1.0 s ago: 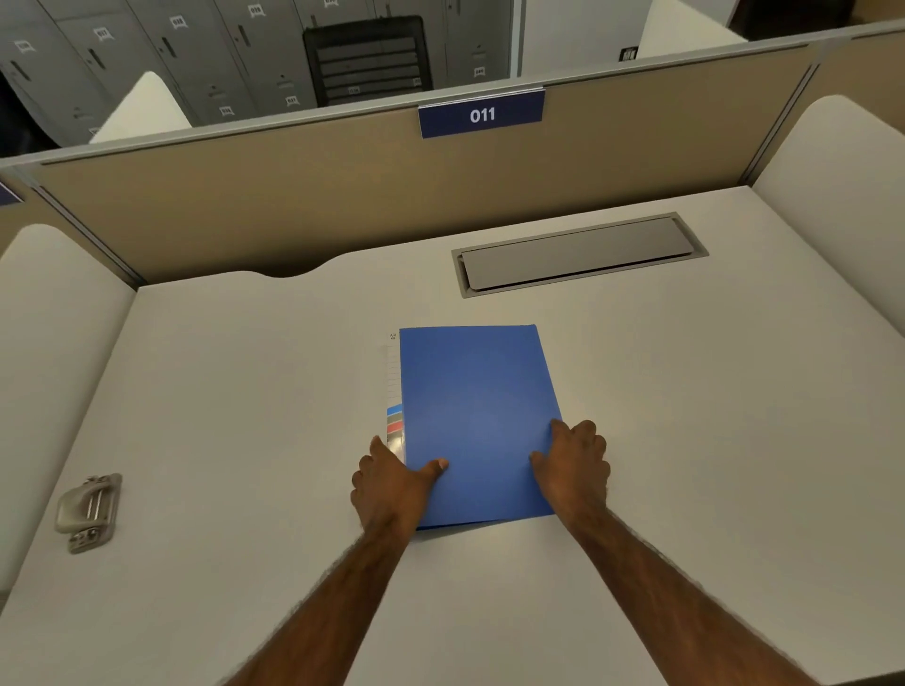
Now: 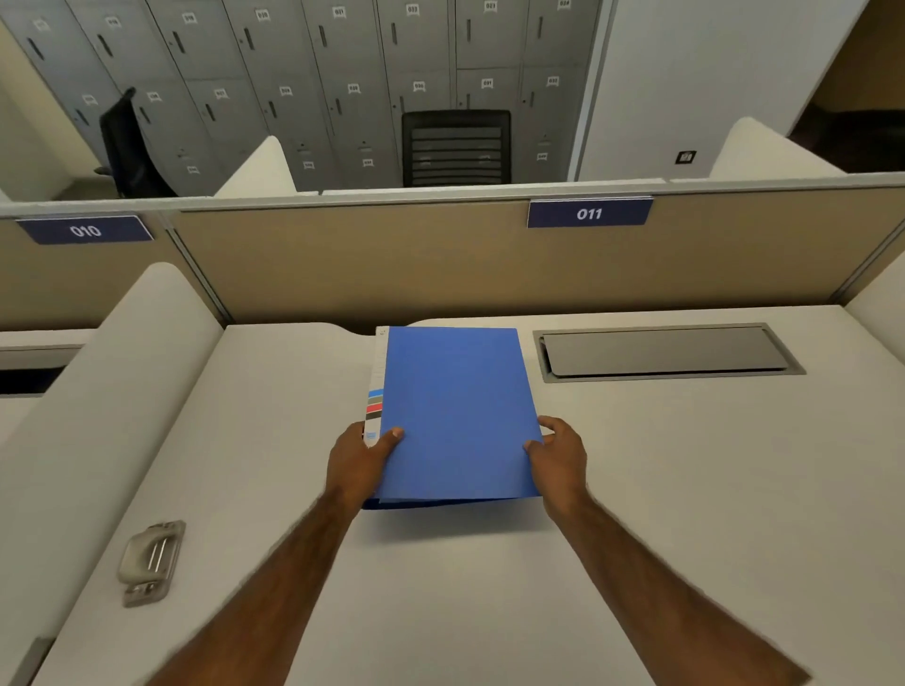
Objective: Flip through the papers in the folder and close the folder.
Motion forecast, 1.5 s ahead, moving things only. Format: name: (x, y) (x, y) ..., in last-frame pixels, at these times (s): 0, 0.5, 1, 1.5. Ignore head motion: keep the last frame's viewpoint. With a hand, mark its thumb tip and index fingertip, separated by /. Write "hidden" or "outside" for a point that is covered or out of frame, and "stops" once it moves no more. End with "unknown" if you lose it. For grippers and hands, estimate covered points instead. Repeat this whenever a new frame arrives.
blue folder with papers: (455, 413) (442, 393) stops
left hand: (398, 425)/(390, 426) (394, 404)/(380, 398) (405, 409)/(390, 380) (416, 413)/(396, 381)
right hand: (533, 446)/(535, 422) (513, 414)/(515, 396) (505, 411)/(513, 402) (477, 428)/(503, 405)

